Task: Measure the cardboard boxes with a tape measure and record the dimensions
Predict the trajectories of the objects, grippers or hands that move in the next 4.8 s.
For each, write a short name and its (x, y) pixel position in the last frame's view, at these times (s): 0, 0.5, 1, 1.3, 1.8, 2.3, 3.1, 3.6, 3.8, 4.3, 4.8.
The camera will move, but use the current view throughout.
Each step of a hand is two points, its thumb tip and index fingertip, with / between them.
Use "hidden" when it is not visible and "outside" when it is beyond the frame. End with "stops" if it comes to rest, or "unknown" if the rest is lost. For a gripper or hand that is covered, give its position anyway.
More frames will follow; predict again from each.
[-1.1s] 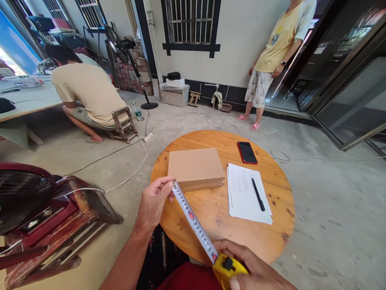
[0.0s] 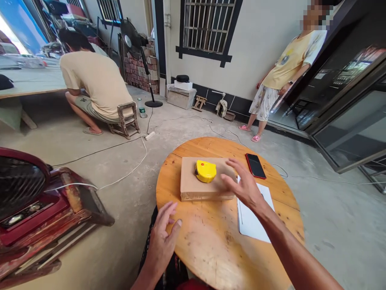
brown cardboard box: (207, 180) (194, 175) stops
black pen: (269, 212) (269, 212) (267, 206) (313, 240) (343, 255) (299, 236) (283, 229) stops
white paper sheets: (256, 214) (256, 214) (256, 214) (265, 212) (256, 218) (255, 219) (250, 218) stops
left hand: (177, 219)/(176, 204) (181, 194)/(165, 179) (222, 246)/(226, 236) (255, 251)/(264, 240) (254, 260)/(260, 245) (261, 251)/(267, 245) (260, 246)/(264, 237) stops
right hand: (221, 176)/(223, 164) (225, 205)/(225, 191) (275, 215)/(272, 216) (321, 237)/(306, 229) (338, 251)/(329, 245) (283, 223)/(279, 224) (269, 218)/(266, 223) stops

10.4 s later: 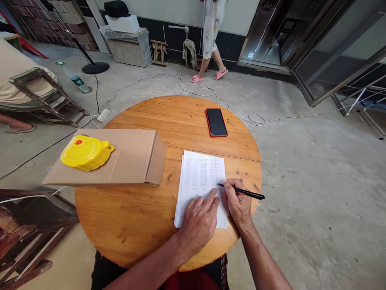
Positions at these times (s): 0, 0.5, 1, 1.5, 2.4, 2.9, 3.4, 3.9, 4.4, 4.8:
yellow tape measure: (86, 152) (86, 152) (86, 152) (86, 152) (86, 152) (86, 152) (86, 152) (86, 152) (83, 152) (174, 178)
brown cardboard box: (109, 158) (109, 158) (109, 158) (109, 158) (109, 158) (109, 158) (109, 158) (109, 158) (109, 165) (113, 178)
black pen: (241, 191) (239, 191) (238, 191) (238, 192) (215, 193) (195, 185) stops
left hand: (211, 211)/(218, 199) (211, 210)/(218, 199) (212, 210)/(218, 199) (212, 210)/(218, 199) (196, 230)/(203, 220) (176, 236)/(184, 225) (179, 236)/(187, 219) (155, 246)/(165, 231) (50, 169)/(52, 155) (53, 204)/(61, 182)
right hand: (227, 183)/(224, 188) (225, 183)/(222, 188) (225, 183)/(222, 188) (225, 184)/(223, 189) (219, 184)/(212, 175) (228, 196)/(222, 185) (225, 214)/(224, 202) (221, 212)/(220, 199) (71, 172)/(83, 130) (170, 184)/(171, 166)

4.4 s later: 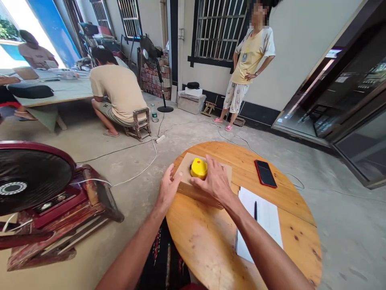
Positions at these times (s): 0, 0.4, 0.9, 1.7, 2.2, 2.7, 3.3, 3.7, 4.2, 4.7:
yellow tape measure: (199, 168) (263, 205) (268, 226) outside outside (277, 262) (261, 191) (269, 195) (279, 205) (281, 203)
brown cardboard box: (201, 180) (205, 191) (210, 201) (215, 202) (215, 202) (215, 203) (215, 201) stops
left hand: (182, 173)/(176, 164) (178, 194)/(173, 182) (180, 217)/(174, 202) (212, 273)/(201, 280) (201, 268)/(189, 277) (183, 200)/(175, 187) (188, 196)/(181, 185) (189, 195)/(184, 188) (189, 196)/(184, 191) (189, 196)/(184, 192)
right hand: (194, 178)/(204, 157) (270, 206)/(260, 195) (282, 229)/(264, 214) outside outside unknown

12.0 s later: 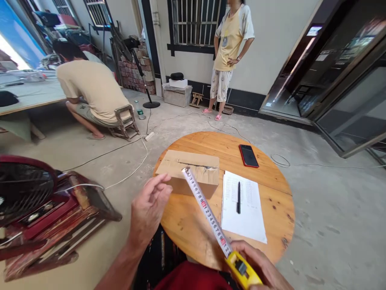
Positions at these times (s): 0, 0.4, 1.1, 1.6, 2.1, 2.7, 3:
yellow tape measure: (243, 271) (245, 265) (223, 233) (188, 160) (188, 164) stops
black pen: (239, 197) (239, 197) (239, 197) (239, 197) (239, 197) (240, 198) (248, 189)
left hand: (167, 189)/(166, 177) (167, 193)/(164, 186) (195, 223)/(202, 220) (179, 219)/(186, 217) (184, 224)/(190, 222) (209, 238)/(211, 234) unknown
right hand: outside/(228, 251) outside/(227, 241) (225, 254)/(215, 212) (187, 173)/(180, 153) (195, 168)/(195, 151) (247, 201)/(241, 203) (253, 189)/(248, 191)

